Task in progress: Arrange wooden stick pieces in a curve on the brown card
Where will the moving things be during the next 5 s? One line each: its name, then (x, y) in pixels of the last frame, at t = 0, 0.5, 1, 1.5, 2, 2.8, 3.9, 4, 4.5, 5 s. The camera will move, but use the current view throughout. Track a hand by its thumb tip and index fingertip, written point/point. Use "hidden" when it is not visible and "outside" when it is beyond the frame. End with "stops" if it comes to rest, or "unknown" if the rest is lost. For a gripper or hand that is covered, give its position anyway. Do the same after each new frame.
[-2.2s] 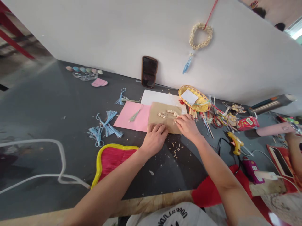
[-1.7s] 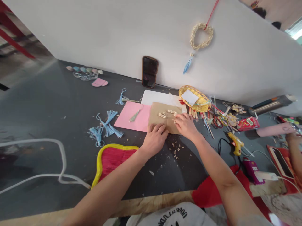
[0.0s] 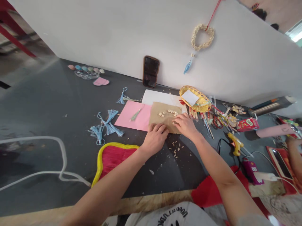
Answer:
small wooden stick piece: (165, 112) (165, 113) (172, 120) (172, 123) hidden hidden hidden hidden hidden hidden
small wooden stick piece: (163, 116) (163, 116) (163, 116) (163, 116) (163, 116) (171, 124) hidden hidden hidden hidden
small wooden stick piece: (160, 114) (160, 114) (160, 114) (160, 114) (160, 114) (160, 114) (169, 114) (172, 112) (167, 125) hidden
right hand: (174, 124)/(173, 123) (168, 114)/(164, 112) (174, 121)/(172, 120) (174, 126)/(172, 124) (163, 116)/(164, 116) (171, 128)/(170, 126) (170, 115)/(169, 115) (174, 114)/(173, 113) (170, 127)/(166, 128) (171, 127)/(165, 125)

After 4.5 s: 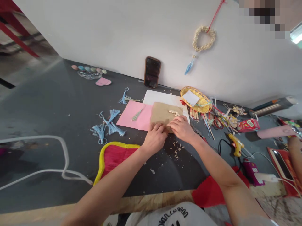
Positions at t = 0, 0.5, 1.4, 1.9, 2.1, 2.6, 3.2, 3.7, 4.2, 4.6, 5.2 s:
right hand: (171, 127)/(167, 128) (172, 127)/(166, 125) (169, 128)/(167, 127) (173, 127)/(171, 124) (173, 126)/(171, 126) (172, 127)/(170, 126) (175, 126)/(173, 123) (177, 129)/(173, 128) (180, 128)/(175, 125) (177, 129)/(174, 126) (172, 128)/(169, 127)

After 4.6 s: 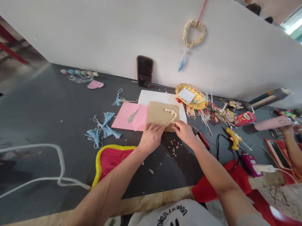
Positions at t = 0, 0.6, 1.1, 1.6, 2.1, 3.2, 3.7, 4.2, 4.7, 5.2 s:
right hand: (174, 127)/(171, 124) (169, 126)/(166, 126) (173, 124)/(170, 122) (171, 125)/(167, 123) (174, 122)/(170, 121) (174, 121)/(171, 120) (175, 119)/(172, 119) (178, 117)/(175, 115) (176, 120)/(173, 118) (177, 116)/(174, 114)

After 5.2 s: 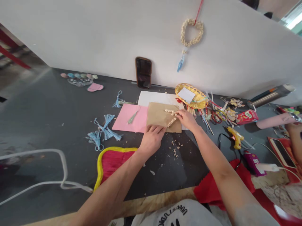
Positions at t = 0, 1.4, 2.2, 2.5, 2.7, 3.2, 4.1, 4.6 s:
right hand: (177, 116)/(174, 114) (178, 116)/(176, 116) (177, 116)/(174, 116) (178, 117)/(175, 115) (178, 121)/(175, 118) (179, 116)/(176, 116) (172, 109)/(167, 112) (174, 112)/(170, 111)

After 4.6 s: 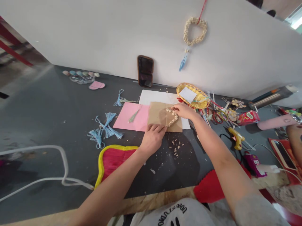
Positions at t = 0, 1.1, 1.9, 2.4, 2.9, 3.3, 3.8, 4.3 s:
right hand: (175, 111)/(171, 111) (173, 110)/(172, 112) (170, 110)/(168, 110) (175, 111)/(173, 111) (173, 113)/(172, 115) (174, 113)/(173, 113) (177, 109)/(175, 108) (179, 112)/(178, 112)

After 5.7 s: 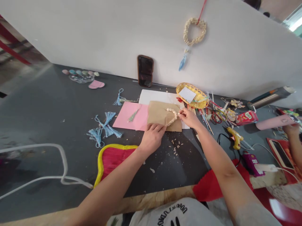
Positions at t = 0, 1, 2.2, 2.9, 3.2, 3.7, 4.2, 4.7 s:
right hand: (179, 115)/(179, 115) (179, 112)/(178, 111) (176, 106)/(173, 104) (174, 108)/(173, 111) (174, 108)/(173, 111) (168, 109)/(167, 110) (169, 109)/(166, 109) (179, 111)/(176, 110)

